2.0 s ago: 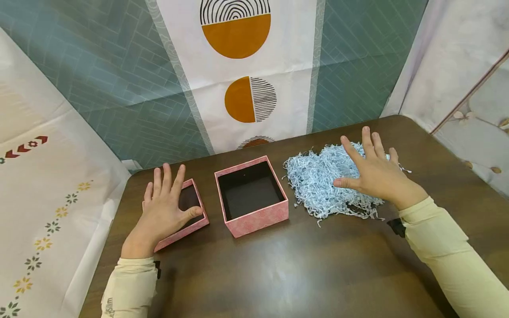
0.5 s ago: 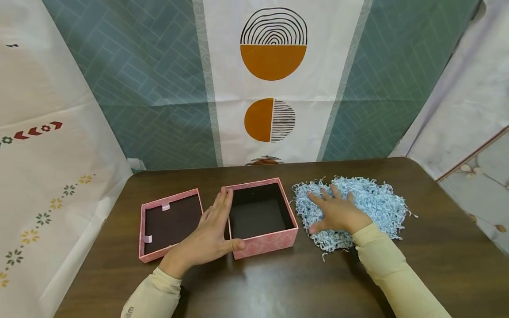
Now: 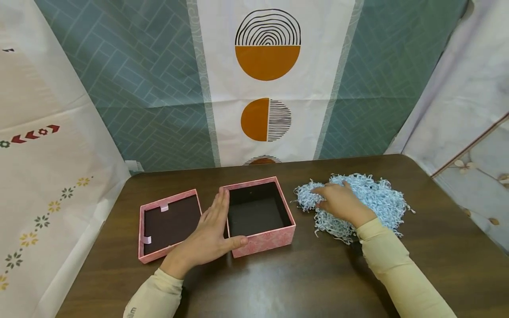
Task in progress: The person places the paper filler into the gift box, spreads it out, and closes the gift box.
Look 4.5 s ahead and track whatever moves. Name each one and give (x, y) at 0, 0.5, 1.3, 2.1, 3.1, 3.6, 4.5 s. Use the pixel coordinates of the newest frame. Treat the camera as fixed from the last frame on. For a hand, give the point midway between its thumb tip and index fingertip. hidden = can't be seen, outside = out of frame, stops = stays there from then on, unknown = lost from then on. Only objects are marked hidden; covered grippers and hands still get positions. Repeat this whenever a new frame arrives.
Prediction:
bunch of light blue shredded paper: (323, 204) (338, 184) (353, 149) (304, 127) (243, 215) (254, 216) (254, 216)
bunch of light blue shredded paper: (377, 203) (377, 203) (377, 203) (377, 203) (377, 203) (377, 203) (364, 209)
right hand: (312, 199) (332, 169) (356, 122) (307, 108) (243, 216) (253, 199) (336, 201)

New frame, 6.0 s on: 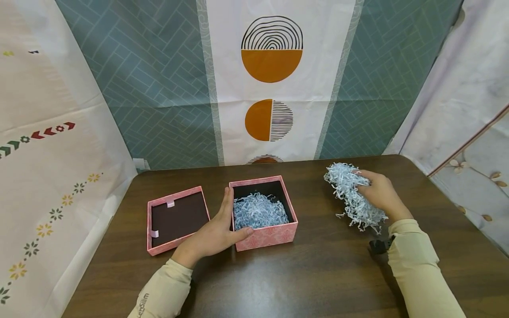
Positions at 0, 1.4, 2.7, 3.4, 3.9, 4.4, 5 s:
bunch of light blue shredded paper: (354, 194) (338, 177) (266, 170) (252, 204) (250, 208) (249, 210) (253, 208)
right hand: (355, 179) (339, 161) (268, 156) (253, 206) (246, 220) (248, 211) (246, 204)

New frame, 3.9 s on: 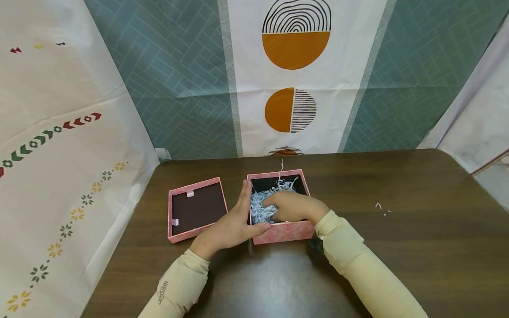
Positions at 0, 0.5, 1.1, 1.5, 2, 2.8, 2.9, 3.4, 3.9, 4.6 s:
bunch of light blue shredded paper: (268, 203) (267, 205) (271, 203) (281, 200) stops
right hand: (264, 215) (266, 206) (264, 199) (307, 170) (385, 196) (390, 217) (390, 216) (391, 213) (388, 213) (380, 203)

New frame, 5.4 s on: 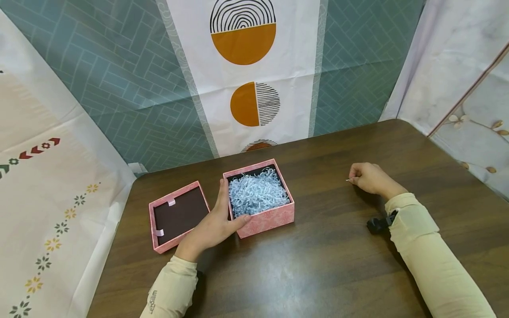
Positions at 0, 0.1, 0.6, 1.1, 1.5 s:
small light blue paper scraps: (348, 180) (349, 182) (302, 160) (262, 156) hidden
right hand: (350, 180) (350, 180) (304, 163) (265, 157) (266, 160)

